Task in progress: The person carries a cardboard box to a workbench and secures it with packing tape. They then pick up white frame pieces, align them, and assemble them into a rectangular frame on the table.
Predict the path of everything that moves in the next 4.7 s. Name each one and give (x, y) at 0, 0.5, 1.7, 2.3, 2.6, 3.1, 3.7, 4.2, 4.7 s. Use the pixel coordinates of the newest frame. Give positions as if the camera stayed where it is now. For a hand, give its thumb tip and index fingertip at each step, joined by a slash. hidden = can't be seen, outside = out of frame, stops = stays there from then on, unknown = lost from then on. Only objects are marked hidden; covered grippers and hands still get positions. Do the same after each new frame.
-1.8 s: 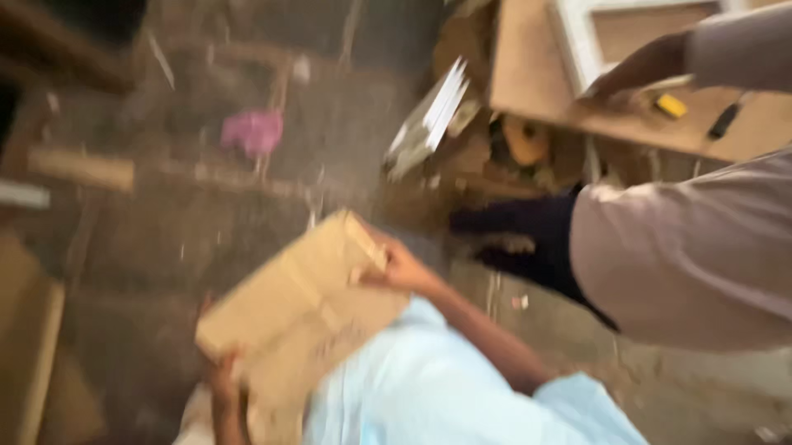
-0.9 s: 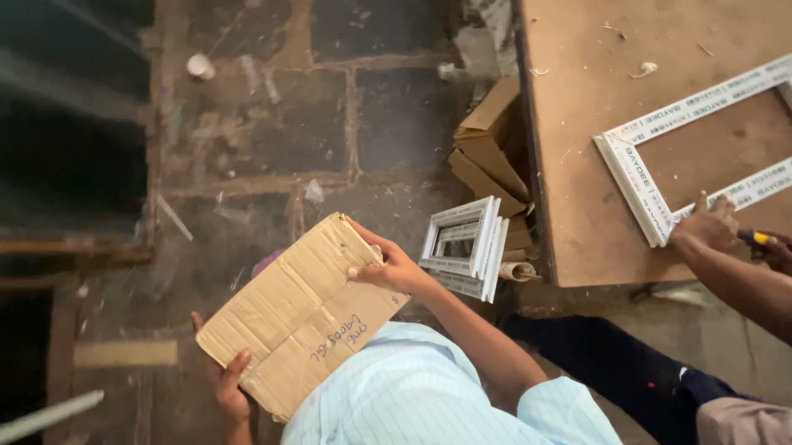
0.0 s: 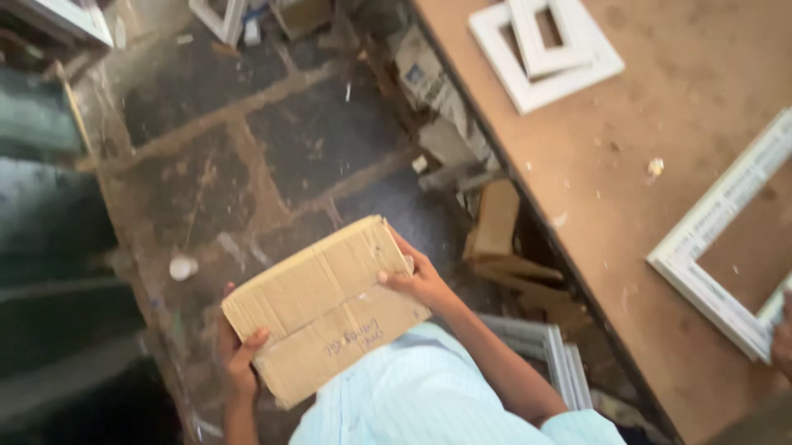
brown cardboard box: (325, 309) (336, 141) outside outside outside outside outside outside outside
left hand: (271, 325)/(239, 281) (280, 138)/(280, 122) outside outside outside outside outside outside outside
right hand: (384, 271)/(388, 221) (382, 140)/(398, 123) outside outside outside outside outside outside outside

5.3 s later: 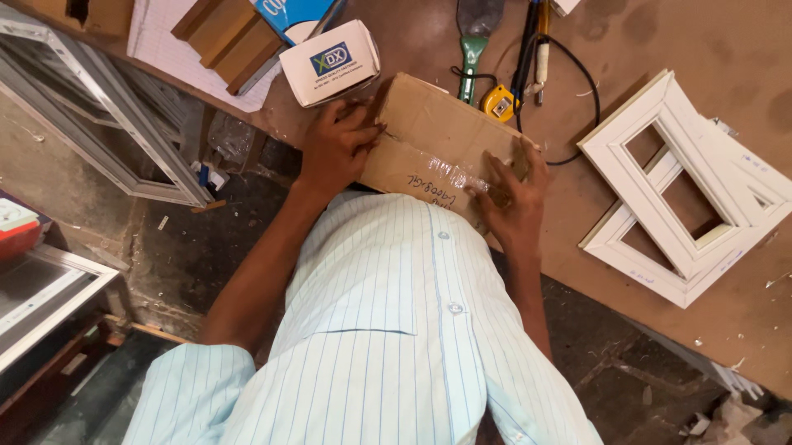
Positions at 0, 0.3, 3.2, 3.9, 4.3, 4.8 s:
brown cardboard box: (443, 151) (443, 151) (414, 141) stops
roll of cream tape: hidden hidden hidden (392, 171) (405, 166) (401, 153)
left hand: (374, 143)/(383, 126) (374, 141)/(382, 120) outside (351, 199)/(368, 173) (361, 166)/(359, 125) (358, 165)/(346, 140)
right hand: (471, 193)/(491, 158) (487, 187)/(509, 152) (381, 150)/(369, 117) (395, 168)/(400, 143) (419, 159)/(419, 156) (418, 154)/(419, 142)

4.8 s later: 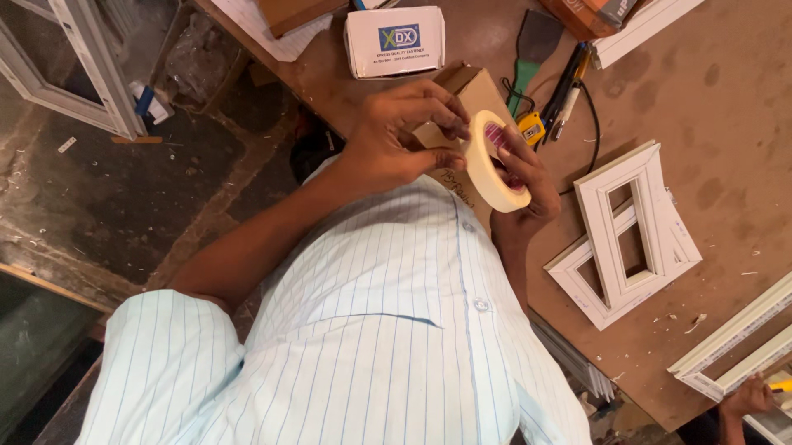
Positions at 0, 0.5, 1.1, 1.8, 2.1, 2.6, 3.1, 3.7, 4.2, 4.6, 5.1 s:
roll of cream tape: (497, 162) (497, 171) (500, 184) (490, 183) (491, 184) (489, 182) (485, 181) (493, 170) (484, 172) stops
left hand: (462, 164)/(463, 137) (466, 171)/(471, 147) (457, 176)/(464, 168) (455, 165)/(463, 148) (452, 159)/(458, 148) (452, 150)/(455, 143) (443, 148)/(448, 137) (441, 135)/(444, 132) (455, 158)/(456, 132) (447, 131)/(445, 126) (442, 129)/(439, 123)
right hand: (499, 163)/(503, 153) (493, 172)/(497, 167) (492, 181)/(506, 179) (489, 183)/(498, 180) (488, 186)/(500, 181) (488, 184)/(497, 180) (484, 185)/(494, 180) (506, 185)/(507, 168) (494, 185)/(495, 172) (475, 189)/(486, 177) (483, 184)/(497, 172)

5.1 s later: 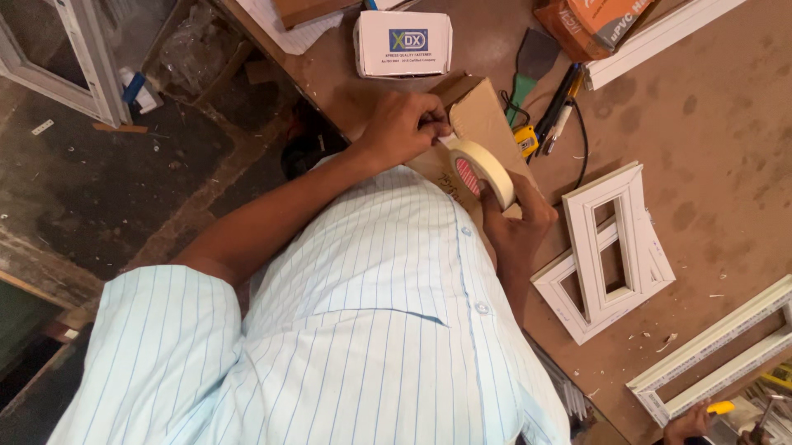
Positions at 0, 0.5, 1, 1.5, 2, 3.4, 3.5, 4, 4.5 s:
roll of cream tape: (480, 173) (468, 141) (473, 141) (471, 141) (471, 143) (475, 144) (473, 145) (486, 169) (485, 172)
left hand: (446, 129)/(443, 122) (432, 100)/(427, 98) (435, 101)/(428, 101) (432, 95)/(431, 96) (435, 97)/(430, 96) (447, 115)/(432, 108) (447, 117)/(431, 107) (448, 120)/(432, 105) (453, 138)/(433, 100)
right hand: (484, 182)/(498, 171) (472, 154)/(482, 138) (470, 150)/(484, 145) (475, 149)/(481, 142) (476, 152)/(484, 144) (474, 164)/(488, 150) (477, 170)/(486, 152) (492, 191)/(494, 177) (479, 197)/(493, 178)

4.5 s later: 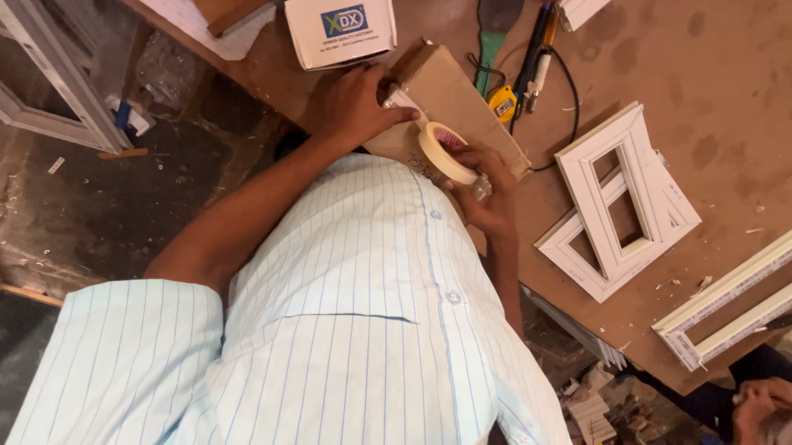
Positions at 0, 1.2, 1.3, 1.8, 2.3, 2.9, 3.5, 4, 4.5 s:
roll of cream tape: (448, 153) (467, 171) (464, 171) (481, 179) (482, 181) (488, 190) (503, 207) stops
left hand: (416, 118)/(388, 80) (426, 125)/(402, 60) (425, 123)/(402, 59) (425, 124)/(404, 62) (442, 143)/(430, 40) (440, 140)/(431, 43) (440, 141)/(431, 43) (455, 158)/(467, 63) (455, 158)/(479, 69)
right hand: (445, 181)/(457, 158) (471, 194)/(472, 168) (466, 196)/(472, 175) (481, 194)/(489, 188) (479, 193)/(490, 188) (489, 206)/(501, 194) (507, 227)/(509, 207) (499, 229)/(508, 217) (506, 224)/(517, 217)

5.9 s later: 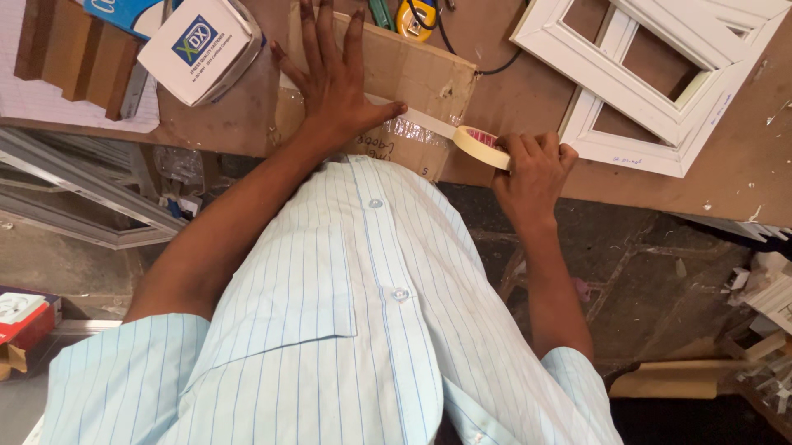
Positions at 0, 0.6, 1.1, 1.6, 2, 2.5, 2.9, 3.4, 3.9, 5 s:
left hand: (402, 109)/(357, 13) (417, 118)/(379, 28) (458, 134)/(446, 45) (457, 134)/(446, 47) (459, 135)/(449, 47) (455, 137)/(444, 46) (460, 135)/(451, 52) (465, 136)/(452, 54) (463, 133)/(454, 53) (465, 135)/(461, 53)
right hand: (505, 163)/(501, 146) (496, 170)/(494, 146) (495, 155)/(497, 135) (488, 165)/(498, 151) (493, 161)/(503, 150) (481, 155)/(483, 130) (477, 151)/(480, 127) (493, 178)/(498, 164) (495, 164)/(494, 147) (472, 141)/(469, 129)

